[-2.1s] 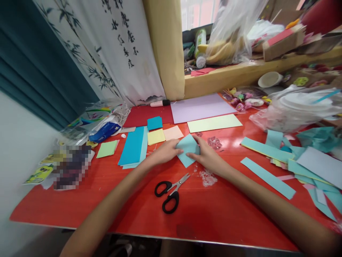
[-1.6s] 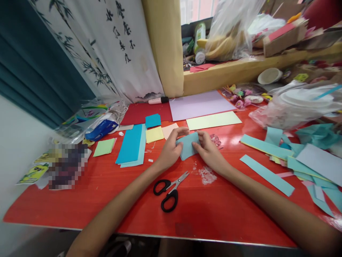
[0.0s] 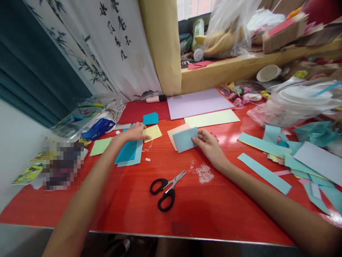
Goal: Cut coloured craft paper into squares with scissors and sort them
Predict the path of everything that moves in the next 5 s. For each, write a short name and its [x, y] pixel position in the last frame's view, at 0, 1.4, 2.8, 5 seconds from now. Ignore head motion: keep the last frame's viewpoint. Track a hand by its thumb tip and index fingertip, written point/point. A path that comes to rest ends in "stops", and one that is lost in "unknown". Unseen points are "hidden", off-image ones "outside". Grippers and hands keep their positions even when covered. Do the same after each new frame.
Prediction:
yellow paper squares: [152, 133] [168, 142] hidden hidden
left hand: [151, 138]/[146, 130] [153, 122]/[150, 114] [179, 146]/[183, 131] unknown
right hand: [193, 137]/[192, 136] [186, 145]/[185, 141] [188, 145]/[187, 129] [187, 144]/[187, 135]

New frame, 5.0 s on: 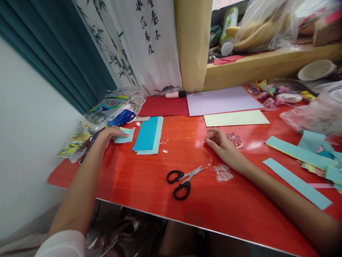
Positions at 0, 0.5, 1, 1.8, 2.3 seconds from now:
light blue paper squares: hidden hidden [124, 130] [203, 141] [203, 144]

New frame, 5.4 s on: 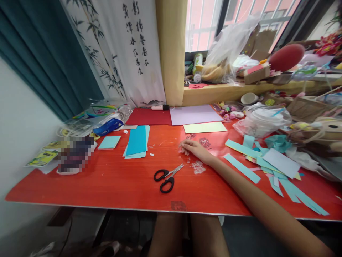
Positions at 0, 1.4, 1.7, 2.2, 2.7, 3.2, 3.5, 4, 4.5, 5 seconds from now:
bunch of long teal and light blue paper strips: [137, 141] [137, 141] [137, 141] [139, 135] [154, 132] [171, 146] [175, 136] [174, 142] stops
right hand: [181, 145]/[180, 149] [180, 147]/[180, 150] [180, 147]/[180, 150] [180, 147]/[180, 151] [187, 135]/[181, 146] [188, 144]/[188, 142] [196, 133]/[195, 129] [194, 135]/[195, 132] [194, 136]/[193, 130] [195, 135]/[190, 129]

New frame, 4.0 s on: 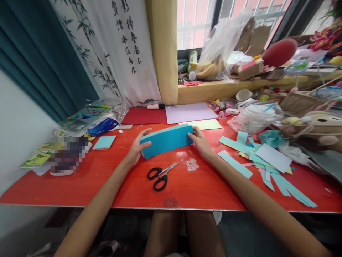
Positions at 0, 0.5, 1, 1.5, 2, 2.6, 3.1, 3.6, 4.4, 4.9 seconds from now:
bunch of long teal and light blue paper strips: [167, 140] [166, 140] [167, 140] [166, 139] [164, 138] [164, 137] [173, 123] [190, 105] stops
red paper square: [193, 83] [193, 83] [193, 83] [193, 83] [193, 83] [193, 83] [193, 83] [193, 83] [193, 77] [193, 73]
left hand: [150, 141]/[151, 130] [152, 142]/[148, 128] [148, 143]/[151, 136] [148, 141]/[144, 128] [149, 141]/[149, 137] [150, 139]/[150, 141] [146, 124]/[146, 127] [198, 82]/[194, 79] unknown
right hand: [188, 133]/[188, 130] [188, 133]/[186, 127] [188, 133]/[183, 127] [188, 135]/[186, 133] [187, 136]/[186, 136] [187, 136]/[185, 134] [192, 131]/[191, 132] [195, 126]/[190, 131] stops

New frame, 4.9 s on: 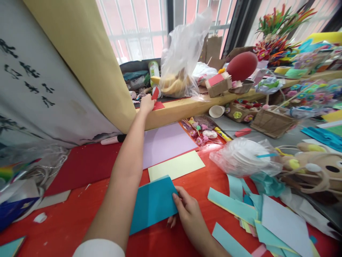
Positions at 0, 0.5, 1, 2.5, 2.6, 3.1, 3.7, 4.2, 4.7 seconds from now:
bunch of long teal and light blue paper strips: [150, 205] [145, 216] [145, 210] [140, 217] [139, 217] [139, 217] [151, 191] [144, 212] [140, 220]
red paper square: [156, 94] [143, 197] [122, 236] outside outside outside outside outside outside
left hand: [155, 100]/[156, 98] [124, 216]/[133, 212] [107, 237]/[108, 229] [91, 242]/[100, 219] [94, 240]/[98, 217] [98, 233]/[102, 227] [127, 254]/[123, 240] [95, 238]/[102, 226] [95, 227]/[91, 215]
right hand: [173, 191]/[166, 192] [172, 195]/[166, 192] [171, 201]/[171, 194] [171, 205]/[167, 200] [170, 205]/[166, 198] [171, 205]/[173, 209] [178, 196]/[174, 190] [169, 205]/[166, 196] [168, 206]/[164, 201]

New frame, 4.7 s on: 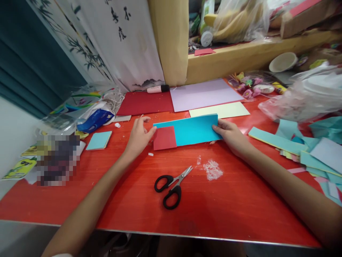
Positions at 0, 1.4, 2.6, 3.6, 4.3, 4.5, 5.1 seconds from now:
bunch of long teal and light blue paper strips: [185, 131] [185, 132] [186, 129] [186, 123] [194, 118] [198, 115] [202, 129]
red paper square: [165, 138] [165, 139] [165, 136] [164, 131] [170, 131] [172, 130] [178, 138]
left hand: [155, 127]/[151, 121] [160, 131]/[154, 129] [164, 139]/[163, 136] [161, 136]/[158, 134] [168, 136]/[165, 134] [170, 137]/[168, 135] [177, 143]/[174, 142]
right hand: [210, 126]/[206, 124] [210, 127]/[207, 125] [211, 126]/[207, 124] [213, 124]/[208, 123] [239, 111]/[215, 119] [234, 112]/[216, 121] [192, 143]/[191, 149]

